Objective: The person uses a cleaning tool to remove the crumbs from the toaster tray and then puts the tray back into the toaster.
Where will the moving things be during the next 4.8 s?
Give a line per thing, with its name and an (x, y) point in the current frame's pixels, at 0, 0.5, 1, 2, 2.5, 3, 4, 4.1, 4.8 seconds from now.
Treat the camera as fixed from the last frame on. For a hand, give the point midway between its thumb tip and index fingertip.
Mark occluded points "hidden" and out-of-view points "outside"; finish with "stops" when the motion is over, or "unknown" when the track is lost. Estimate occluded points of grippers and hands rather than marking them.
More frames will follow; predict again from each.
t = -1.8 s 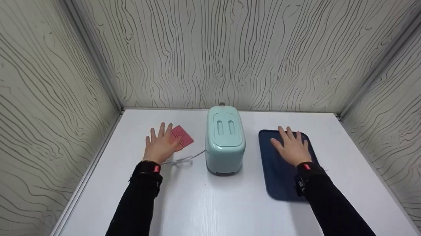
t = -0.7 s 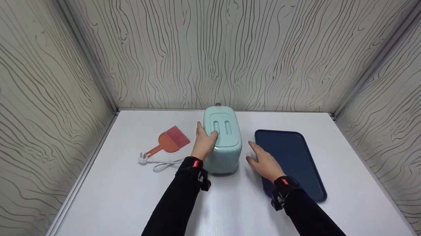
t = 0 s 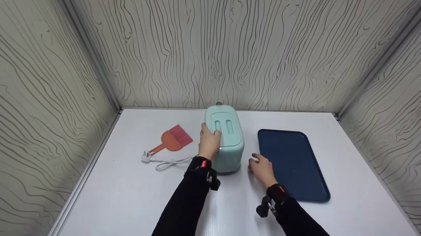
mint green toaster: (224, 138) (221, 138) (218, 138) (216, 136) (216, 136) (213, 136) (204, 135) (204, 134) (200, 135)
left hand: (214, 132) (211, 133) (208, 134) (206, 133) (205, 133) (204, 133) (194, 131) (194, 131) (189, 131)
right hand: (256, 162) (247, 167) (239, 169) (234, 169) (233, 169) (231, 169) (220, 173) (219, 174) (217, 176)

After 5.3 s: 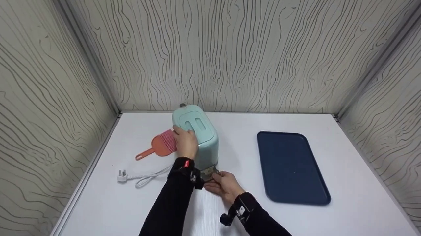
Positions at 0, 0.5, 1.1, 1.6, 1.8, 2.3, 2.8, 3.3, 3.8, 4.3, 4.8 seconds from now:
metal crumb tray: (209, 173) (210, 173) (210, 175) (211, 176) (212, 177) (213, 178) (214, 178) (216, 180) (217, 182) (219, 184) (221, 186)
right hand: (218, 180) (219, 181) (222, 183) (224, 185) (224, 185) (226, 188) (228, 190) (231, 193) (233, 197) (236, 200) (240, 205)

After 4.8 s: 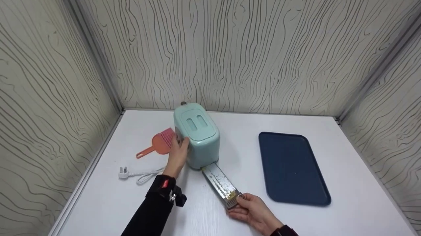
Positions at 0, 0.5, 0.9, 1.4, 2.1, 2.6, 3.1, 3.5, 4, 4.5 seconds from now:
metal crumb tray: (222, 184) (225, 187) (232, 187) (243, 183) (249, 177) (251, 175) (246, 173) (244, 173) (239, 173) (235, 173)
left hand: (186, 140) (192, 149) (194, 155) (193, 163) (205, 179) (219, 195) (234, 203) (238, 204) (239, 203) (246, 206)
right hand: (241, 203) (245, 206) (252, 208) (261, 204) (269, 199) (270, 197) (266, 195) (263, 195) (256, 195) (254, 198)

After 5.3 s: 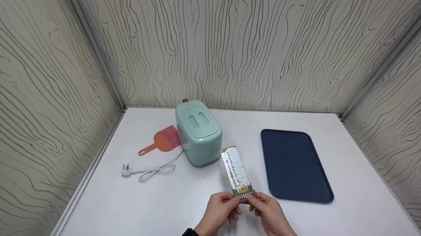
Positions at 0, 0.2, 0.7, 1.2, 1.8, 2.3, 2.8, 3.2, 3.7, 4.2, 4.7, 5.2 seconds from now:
metal crumb tray: (237, 173) (238, 174) (236, 173) (237, 172) (238, 172) (239, 172) (240, 173) (240, 173) (239, 172) (242, 169) (245, 168) (245, 168)
dark blue plastic tray: (296, 165) (296, 165) (296, 165) (295, 164) (275, 168) (265, 170) (256, 173) stops
left hand: (245, 206) (244, 206) (242, 205) (242, 205) (244, 204) (244, 205) (245, 205) (245, 205) (244, 204) (246, 200) (250, 198) (251, 198)
right hand: (253, 202) (251, 202) (303, 174) (316, 184) (296, 191) unknown

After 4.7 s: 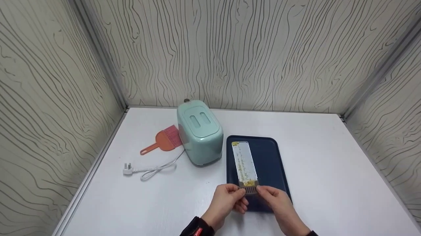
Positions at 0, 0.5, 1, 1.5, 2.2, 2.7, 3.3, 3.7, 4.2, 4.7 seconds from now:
metal crumb tray: (245, 167) (246, 167) (247, 168) (252, 166) (260, 164) stops
orange brush with pink bristles: (166, 140) (166, 140) (166, 140) (166, 140) (166, 140) (166, 140) (166, 140) (165, 140) (163, 142) (158, 144)
left hand: (251, 198) (252, 197) (253, 198) (223, 185) (160, 153) (157, 157) (156, 152) (155, 158) (151, 165) (153, 169)
right hand: (261, 192) (260, 194) (261, 193) (266, 190) (272, 188) (274, 189) stops

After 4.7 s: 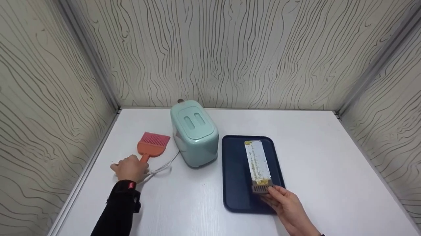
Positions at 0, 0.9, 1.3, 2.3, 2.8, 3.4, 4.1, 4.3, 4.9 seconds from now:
metal crumb tray: (259, 166) (261, 166) (263, 166) (268, 164) (269, 163) (270, 163) (268, 162) (265, 162) (253, 164)
orange brush with pink bristles: (151, 147) (130, 158) (139, 169) (209, 194) (226, 193) (236, 193) stops
left hand: (147, 173) (112, 158) (109, 167) (185, 190) (206, 197) (220, 207) (216, 198) (221, 193) (248, 197)
right hand: (271, 192) (274, 191) (275, 191) (281, 190) (281, 189) (283, 189) (281, 188) (279, 187) (267, 188)

